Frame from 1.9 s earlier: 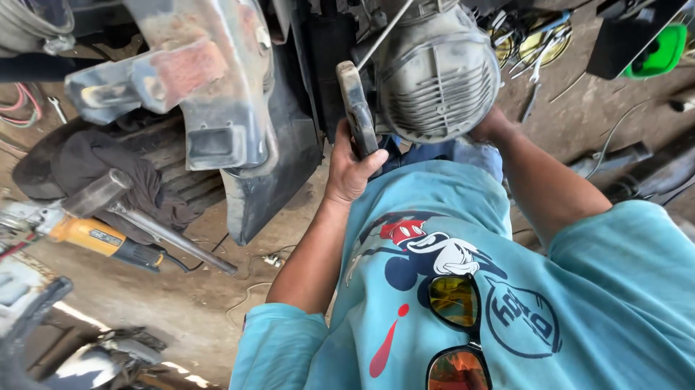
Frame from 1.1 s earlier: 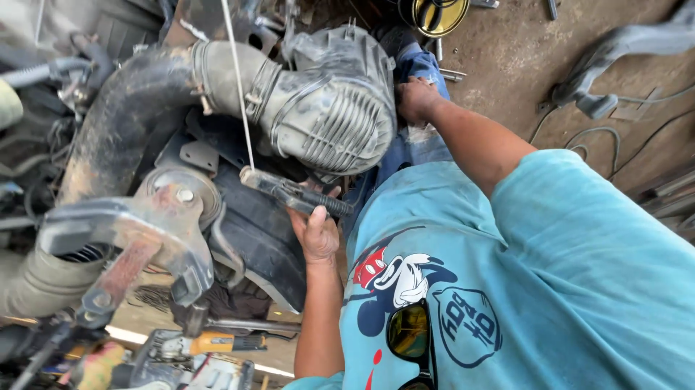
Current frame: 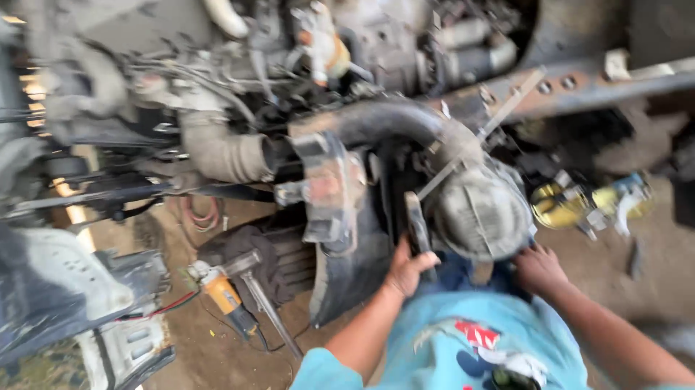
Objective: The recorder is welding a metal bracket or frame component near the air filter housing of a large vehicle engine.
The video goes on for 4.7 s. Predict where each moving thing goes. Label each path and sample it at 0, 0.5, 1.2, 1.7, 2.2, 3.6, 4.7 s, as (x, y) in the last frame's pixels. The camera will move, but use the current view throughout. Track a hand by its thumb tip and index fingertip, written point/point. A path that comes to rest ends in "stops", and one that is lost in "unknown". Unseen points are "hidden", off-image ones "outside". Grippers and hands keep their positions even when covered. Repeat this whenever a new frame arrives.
black welding electrode holder with rod: (419, 233) (430, 253) (405, 253) (418, 265) (431, 302) (436, 319) (421, 342)
dusty ribbed air filter housing: (481, 211) (481, 211) (481, 211) (481, 211) (469, 246) (456, 255) (475, 234)
left hand: (432, 258)/(423, 223) (439, 271)/(436, 247) (417, 264)/(404, 239) (432, 281)/(420, 254) (441, 317)/(420, 283) (438, 320)/(419, 286) (436, 340)/(414, 313)
right hand: (516, 274)/(510, 261) (528, 364)/(521, 356) outside (520, 263)/(535, 233) (521, 232)/(505, 215) (510, 246)/(493, 215) (516, 233)/(495, 210)

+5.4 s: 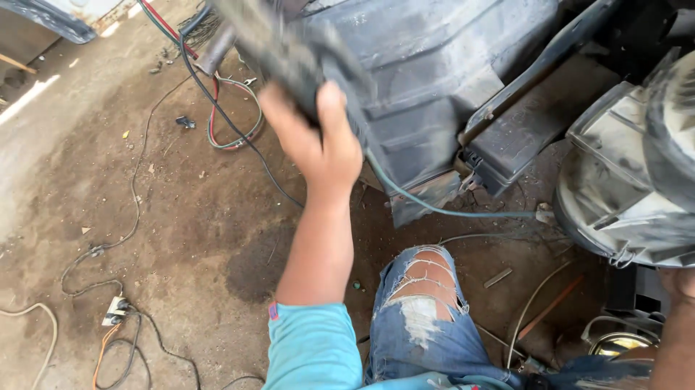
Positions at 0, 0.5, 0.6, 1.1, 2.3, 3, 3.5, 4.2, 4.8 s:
black welding electrode holder with rod: (288, 60) (295, 13) (297, 6) outside outside stops
dusty ribbed air filter housing: (635, 168) (649, 119) (638, 115) (612, 100) (634, 83) (591, 51) (590, 44) (588, 29) (654, 12)
left hand: (327, 88)/(302, 78) outside outside (333, 34)/outside (548, 148)/(486, 83) (489, 28)/(490, 40) (519, 4)/(517, 10) outside outside
right hand: (673, 179)/(641, 140) outside/(661, 160) (691, 187)/(653, 160) (682, 176)/(653, 146) (685, 173)/(649, 144) (671, 161)/(653, 122) (682, 151)/(647, 122) (687, 134)/(654, 119) (680, 143)/(619, 125)

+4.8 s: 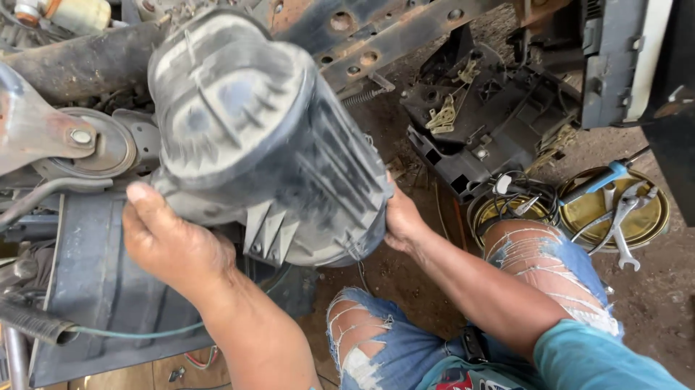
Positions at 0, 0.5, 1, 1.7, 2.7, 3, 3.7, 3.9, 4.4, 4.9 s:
dusty ribbed air filter housing: (271, 146) (257, 164) (270, 167) (282, 165) (326, 168) (360, 149) (361, 163) (371, 158) (343, 163) (373, 118)
left hand: (134, 192)/(165, 188) (151, 224)/(170, 204) (165, 230)/(185, 215) (207, 239)/(200, 221) (260, 245)/(238, 227) (286, 267)/(265, 249) (361, 286)/(332, 263) (364, 289)/(332, 262) (367, 287)/(330, 261) (367, 282)/(337, 257)
right hand: (385, 171)/(359, 175) (380, 175)/(369, 156) (384, 161)/(369, 155) (372, 169)/(359, 160) (372, 180)/(359, 174) (384, 176)/(367, 175) (386, 186)/(365, 187) (398, 177)/(376, 178) (386, 203)/(365, 196) (400, 162)/(389, 165)

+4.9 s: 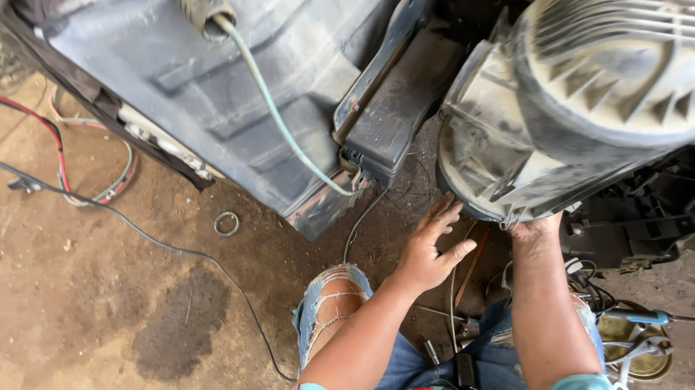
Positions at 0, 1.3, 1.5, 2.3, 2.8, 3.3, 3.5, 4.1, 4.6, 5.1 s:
dusty ribbed air filter housing: (576, 114) (471, 58) (470, 54) (457, 63) (517, 59) (522, 62) (536, 61) (543, 63) (560, 59) (550, 70)
left hand: (473, 246)/(459, 203) (339, 178)/(344, 163) (270, 170)/(271, 154) (526, 129)/outside (550, 114)/outside (552, 112)/outside (591, 119)/outside (615, 133)/outside (625, 135)/outside (627, 142)/(675, 8)
right hand: (554, 170)/(535, 163) (570, 139)/(538, 125) (563, 138)/(534, 125) (553, 137)/(525, 127) (555, 138)/(525, 127) (553, 140)/(524, 129) (553, 139)/(526, 129) (573, 136)/(539, 124) (591, 130)/(549, 121) (580, 134)/(540, 125)

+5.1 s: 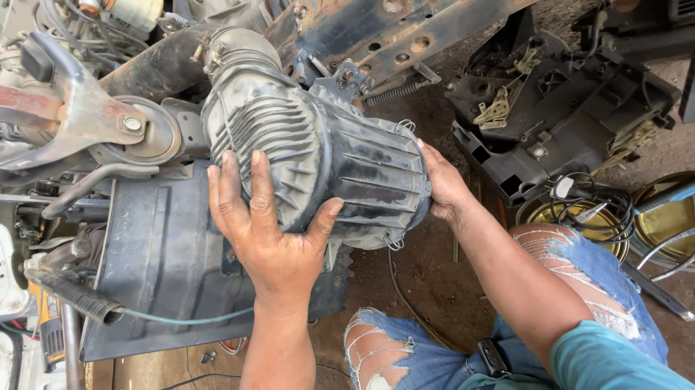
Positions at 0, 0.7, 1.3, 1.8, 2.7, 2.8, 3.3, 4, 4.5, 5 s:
black welding electrode holder with rod: (65, 289) (65, 289) (65, 289) (65, 289) hidden hidden hidden (123, 333) (108, 306) (109, 328)
dusty ribbed air filter housing: (317, 160) (328, 178) (345, 190) (351, 180) (410, 162) (407, 164) (410, 156) (331, 190) (329, 192) (327, 197)
left hand: (346, 204)/(261, 156) (359, 207)/(277, 170) (386, 236)/(312, 192) (403, 241)/(358, 185) (351, 377)/(344, 371) outside outside (119, 347)/(134, 339) (123, 315)/(127, 311) (136, 328)/(126, 331)
right hand: (420, 140)/(402, 146) (421, 164)/(400, 162) (470, 220)/(429, 177) (464, 246)/(434, 187) (491, 202)/(456, 161) (488, 206)/(455, 159) (488, 202)/(462, 158) (441, 232)/(433, 175) (437, 230)/(434, 166) (442, 232)/(435, 170)

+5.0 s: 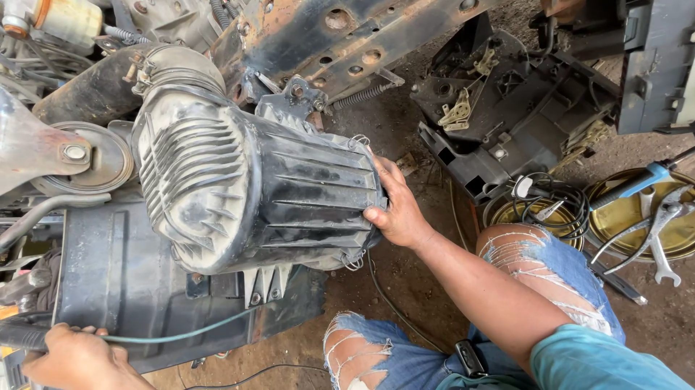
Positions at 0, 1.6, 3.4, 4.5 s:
black welding electrode holder with rod: (20, 336) outside hidden (72, 321)
dusty ribbed air filter housing: (252, 184) (342, 145) (258, 185) (252, 193)
left hand: (62, 333)/(53, 337) outside unknown
right hand: (367, 215)/(368, 153) (406, 201)/(387, 168) (351, 222)/(358, 163) (353, 226)/(357, 165)

